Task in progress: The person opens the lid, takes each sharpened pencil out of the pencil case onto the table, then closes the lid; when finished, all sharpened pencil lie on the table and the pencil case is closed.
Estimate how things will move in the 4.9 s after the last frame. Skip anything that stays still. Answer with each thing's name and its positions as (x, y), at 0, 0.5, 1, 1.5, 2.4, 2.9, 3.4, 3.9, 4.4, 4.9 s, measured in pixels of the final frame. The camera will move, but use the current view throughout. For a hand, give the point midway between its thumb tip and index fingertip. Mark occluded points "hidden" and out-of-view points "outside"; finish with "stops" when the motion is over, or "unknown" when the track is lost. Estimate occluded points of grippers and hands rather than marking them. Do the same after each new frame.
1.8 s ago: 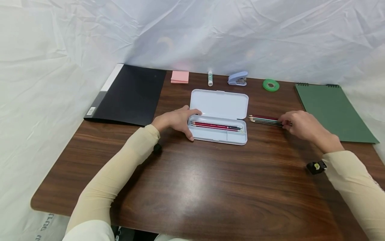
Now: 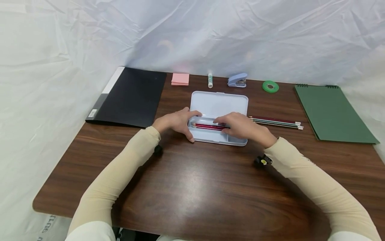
red pencil with black end: (215, 127) (215, 127) (216, 128) (218, 127) (227, 124) (239, 125) (255, 125) (269, 127) (271, 128) (273, 127)
right hand: (219, 128) (217, 129) (217, 129) (218, 127) (229, 124) (241, 125) (258, 127) (275, 130) (276, 129) (279, 128)

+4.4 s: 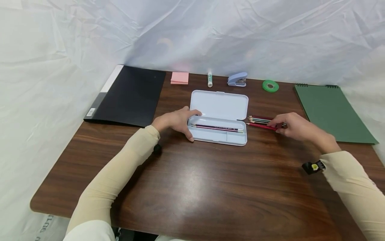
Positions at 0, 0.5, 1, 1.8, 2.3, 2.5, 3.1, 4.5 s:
right hand: (276, 129) (279, 128) (280, 127) (279, 123) (251, 117) (235, 121) (219, 128) (215, 129)

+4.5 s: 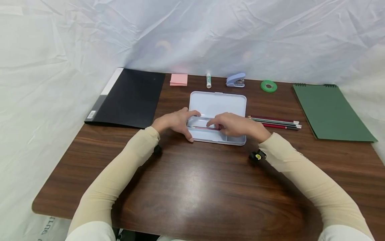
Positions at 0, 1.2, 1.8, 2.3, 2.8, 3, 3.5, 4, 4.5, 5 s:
red and white striped pencil: (217, 129) (222, 127) (232, 127) (249, 128) (268, 127) (272, 129) (274, 130) stops
right hand: (214, 130) (219, 127) (229, 126) (249, 128) (271, 128) (275, 129) (276, 131) (280, 130) (284, 127) (278, 123)

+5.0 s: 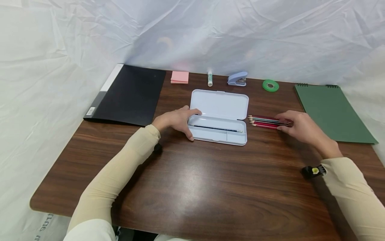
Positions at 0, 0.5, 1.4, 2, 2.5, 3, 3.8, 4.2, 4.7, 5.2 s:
navy striped pencil: (217, 129) (217, 129) (217, 129) (216, 128) (217, 128) (222, 126) (250, 128) (270, 130) (277, 131) (279, 131)
right hand: (280, 123) (244, 117) (217, 127) (215, 128) (215, 129) (223, 126) (254, 130) (271, 131) (281, 132) (283, 130)

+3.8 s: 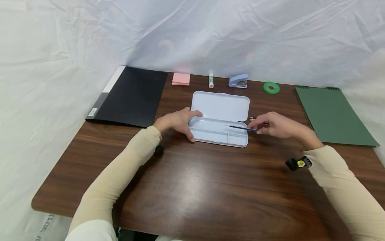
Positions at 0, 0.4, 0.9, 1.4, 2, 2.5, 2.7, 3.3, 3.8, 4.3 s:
navy striped pencil: (251, 129) (271, 131) (278, 133) (280, 133) (279, 132) (281, 133) stops
right hand: (255, 131) (272, 133) (282, 134) (284, 132) (280, 126) (247, 119) (231, 124) (217, 130) (216, 131) (222, 128)

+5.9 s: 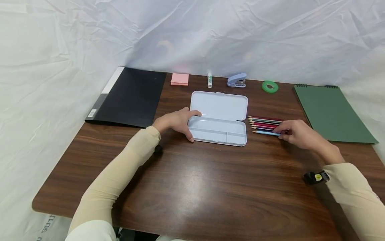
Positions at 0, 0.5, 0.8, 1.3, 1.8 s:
right hand: (280, 136) (280, 134) (279, 132) (276, 129) (257, 103)

